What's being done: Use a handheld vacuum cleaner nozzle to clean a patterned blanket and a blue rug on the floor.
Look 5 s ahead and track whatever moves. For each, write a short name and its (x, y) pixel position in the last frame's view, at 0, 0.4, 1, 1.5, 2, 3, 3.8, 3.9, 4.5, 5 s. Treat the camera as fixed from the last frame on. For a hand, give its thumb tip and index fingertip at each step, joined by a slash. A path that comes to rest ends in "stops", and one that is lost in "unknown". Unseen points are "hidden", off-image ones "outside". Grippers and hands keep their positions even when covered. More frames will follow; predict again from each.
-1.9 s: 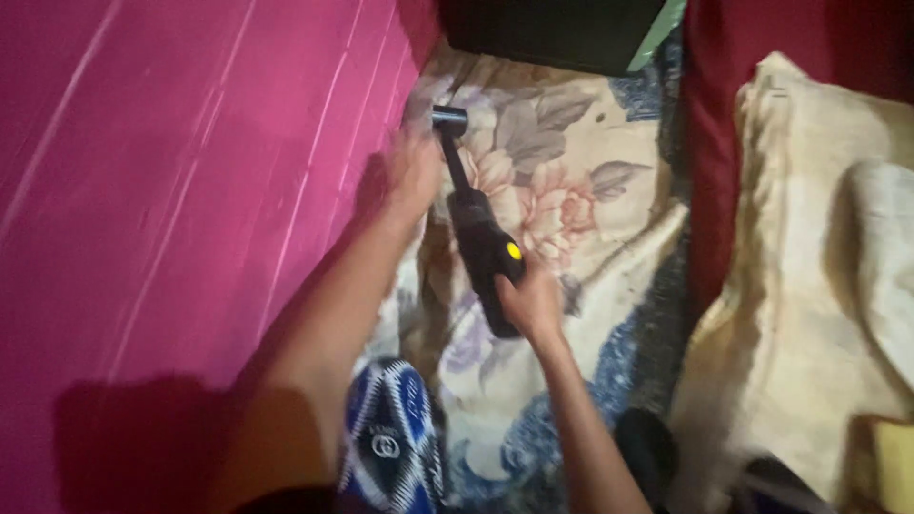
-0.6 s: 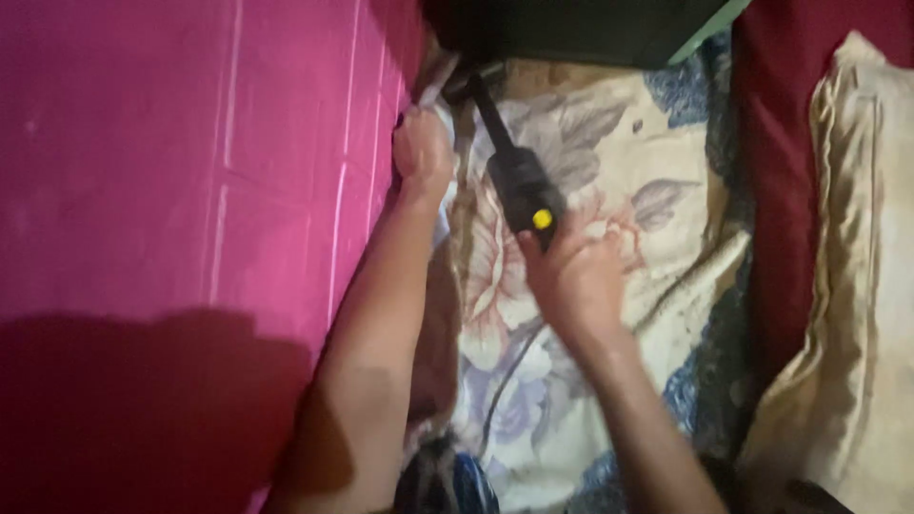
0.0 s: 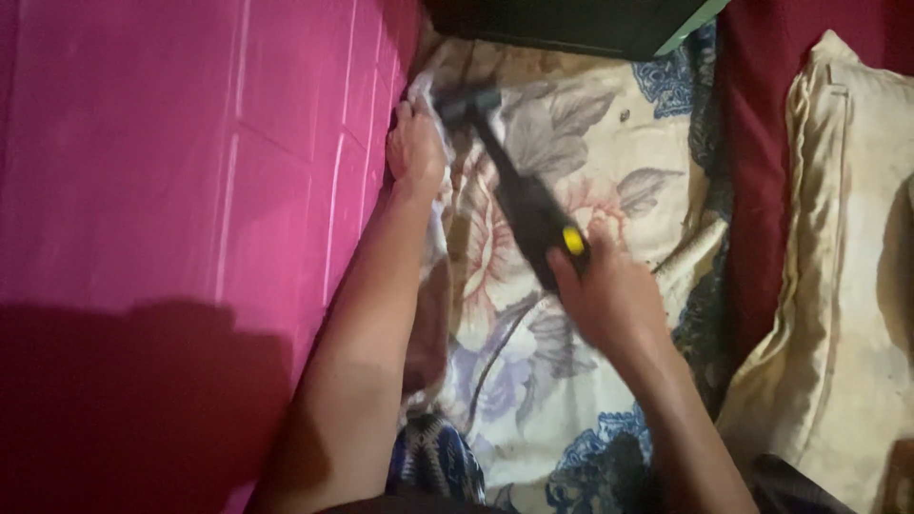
black handheld vacuum cleaner: (534, 217) (590, 202) (699, 237) (734, 322) (711, 443) (686, 510) outside (733, 479) (678, 479) outside
cream and blue floral blanket: (536, 307) (542, 316) (547, 347) (550, 381) (536, 386) (556, 441) (553, 418) (556, 419) (551, 431) (555, 442)
left hand: (421, 114)/(415, 97) (411, 167)/(407, 164) (433, 212)/(416, 199) (455, 248)/(445, 222) (486, 298)/(493, 270) (531, 362)/(531, 320) (531, 333)/(513, 305) (529, 343)/(522, 326) (531, 349)/(521, 323) (538, 357)/(526, 336)
right hand: (558, 253)/(591, 254) (611, 193)/(646, 221) (725, 233)/(754, 258) (780, 326)/(798, 363) (767, 466)/(796, 498) outside outside outside outside outside

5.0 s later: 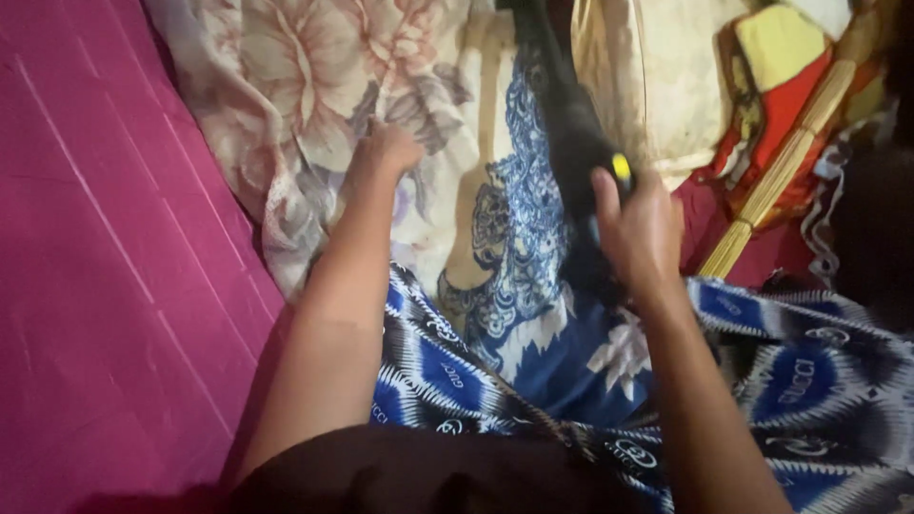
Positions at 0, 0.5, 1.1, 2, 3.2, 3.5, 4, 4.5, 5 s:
black handheld vacuum cleaner: (583, 150) (601, 136) (485, 116) (487, 125) (464, 139) (470, 136) (502, 142) (489, 149) (515, 161)
cream and blue floral blanket: (436, 178) (467, 163) stops
cream satin pillow: (650, 79) (650, 79) (661, 66) (791, 4) (695, 70) stops
dark red mattress: (714, 228) (714, 228) (746, 236) (735, 181) (719, 205) stops
crumpled orange wrapper: hidden hidden hidden (696, 78) hidden hidden hidden (555, 142) hidden
left hand: (414, 146)/(399, 139) (455, 72)/(446, 93) (490, 141)/(471, 124) (463, 134)/(461, 103) (430, 155)/(437, 127) (441, 152)/(448, 129) (479, 166)/(476, 156) (463, 173)/(461, 160) (499, 204)/(490, 187)
right hand: (596, 172)/(628, 177) (623, 187)/(643, 189) (574, 118)/(608, 107) (701, 60)/(737, 50) (579, 91)/(586, 91) (592, 172)/(600, 163) (599, 134)/(602, 129) (547, 159)/(551, 163) (593, 152)/(605, 134)

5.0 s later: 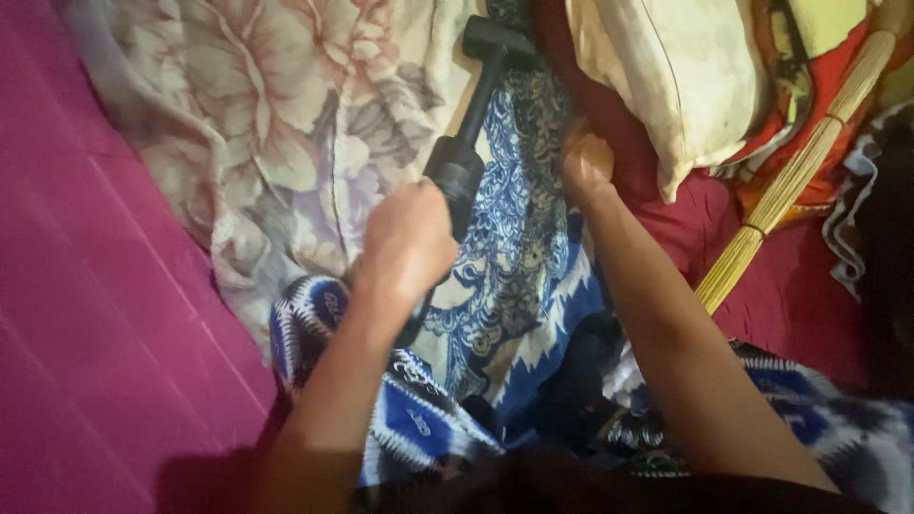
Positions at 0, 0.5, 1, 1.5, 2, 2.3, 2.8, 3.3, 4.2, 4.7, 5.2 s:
black handheld vacuum cleaner: (451, 178) (509, 206) (527, 198) (474, 211) (461, 211) (475, 225) (456, 209) (486, 207) (497, 158) (550, 87) (508, 8)
cream and blue floral blanket: (393, 143) (393, 143) (393, 143) (393, 143) (393, 143) (393, 143) (393, 143) (393, 143) (393, 143) (393, 143) (359, 121)
left hand: (435, 228)/(427, 208) (508, 252)/(507, 251) (524, 244)/(519, 246) (458, 246)/(441, 223) (444, 256)/(428, 221) (460, 269)/(443, 233) (437, 251)/(414, 218) (476, 251)/(456, 213) (487, 164)/(483, 160) (543, 134)/(541, 119) (434, 87)/(431, 111)
right hand: (570, 139)/(583, 118) (602, 134)/(607, 144) (587, 122)/(578, 115) (548, 125)/(555, 111) (551, 117)/(551, 114) (540, 153)/(548, 138) (553, 149)/(554, 151) (559, 143)/(553, 145) (541, 134)/(539, 145) (579, 132)/(564, 129) (520, 72)/(556, 103)

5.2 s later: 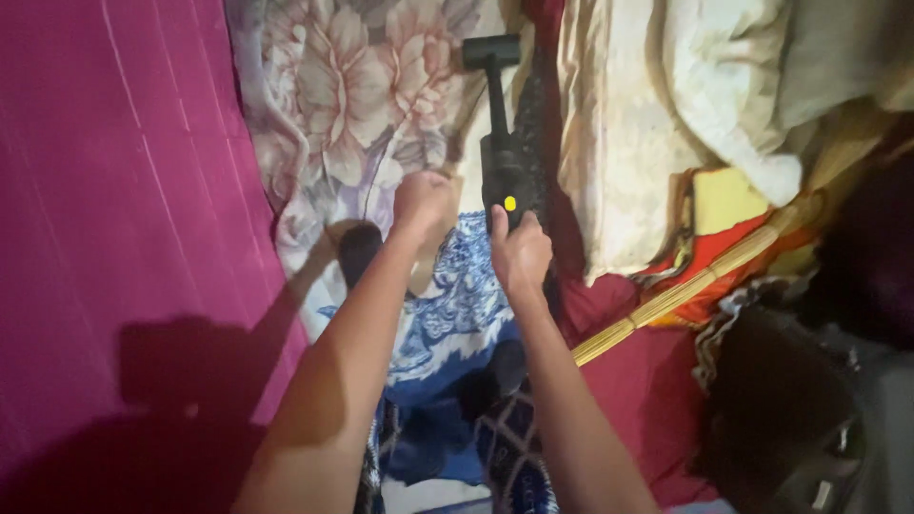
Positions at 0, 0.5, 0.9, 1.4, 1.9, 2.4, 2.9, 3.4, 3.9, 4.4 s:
black handheld vacuum cleaner: (506, 174) (474, 170) (475, 162) (441, 234) (441, 195) (446, 182) (481, 124) (481, 107) (441, 254) (440, 256)
cream and blue floral blanket: (400, 186) (400, 169) (408, 161) (409, 171) (408, 171) (410, 165) (418, 171) (419, 177) (421, 190) (419, 199)
left hand: (454, 186)/(449, 195) (408, 135)/(397, 133) (428, 97)/(414, 91) (401, 93)/(397, 96) (385, 89)/(381, 90) (385, 86)/(383, 88) (400, 141)/(394, 147) (397, 131)/(393, 140) (399, 154)/(395, 161) (392, 156)/(391, 165)
right hand: (497, 217)/(517, 234) (467, 205)/(478, 234) (464, 198)/(475, 211) (433, 278)/(433, 292) (430, 235)/(437, 254) (437, 220)/(441, 242) (477, 167)/(470, 196) (485, 138)/(479, 165) (439, 292)/(442, 314) (433, 290)/(443, 300)

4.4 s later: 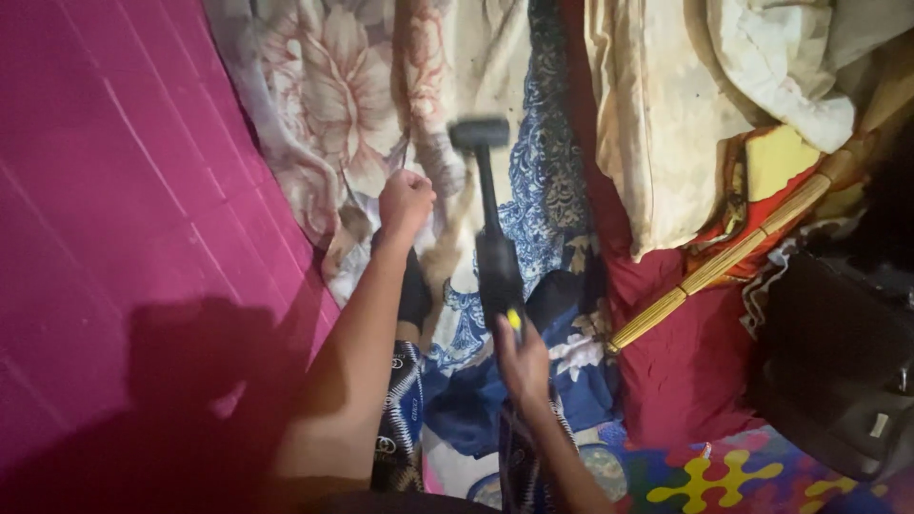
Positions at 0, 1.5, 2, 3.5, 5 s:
black handheld vacuum cleaner: (500, 278) (560, 359) (594, 434) (629, 504) outside
cream and blue floral blanket: (443, 193) (425, 239) stops
crumpled orange wrapper: hidden hidden hidden outside (744, 502)
small white wrapper scrap: hidden hidden hidden outside (740, 505)
left hand: (427, 179)/(427, 187) (577, 356)/(535, 353) (605, 441)/(585, 444) (633, 503)/(623, 512) (602, 506)/(602, 493)
right hand: (503, 318)/(508, 318) (562, 406)/(564, 426) (619, 488)/(613, 490) outside outside

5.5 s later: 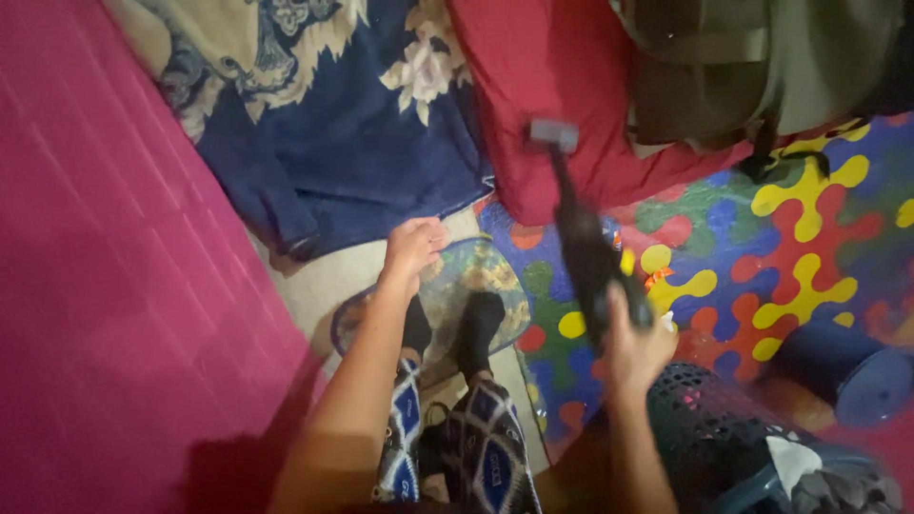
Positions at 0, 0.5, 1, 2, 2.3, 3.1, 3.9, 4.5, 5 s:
black handheld vacuum cleaner: (588, 257) (568, 221) (396, 186) (310, 258) (364, 319) (372, 314) (338, 309) (343, 291) (368, 281)
cream and blue floral blanket: (328, 107) (328, 107) (331, 166) (285, 174) (322, 184) (356, 186) (359, 196) (362, 193) (355, 199)
left hand: (430, 221)/(437, 219) (433, 245)/(438, 240) (333, 220)/(299, 221) (219, 283)/(217, 270) (272, 280)/(270, 281) (305, 286)/(323, 278) (319, 282)/(318, 277) (329, 271)/(318, 269) (354, 278)/(353, 279)
right hand: (614, 285)/(624, 299) (586, 251)/(590, 249) (431, 219)/(451, 227) (349, 275)/(356, 277) (402, 339)/(408, 339) (400, 342)/(411, 317) (351, 318)/(379, 313) (365, 295)/(377, 283) (404, 303)/(418, 286)

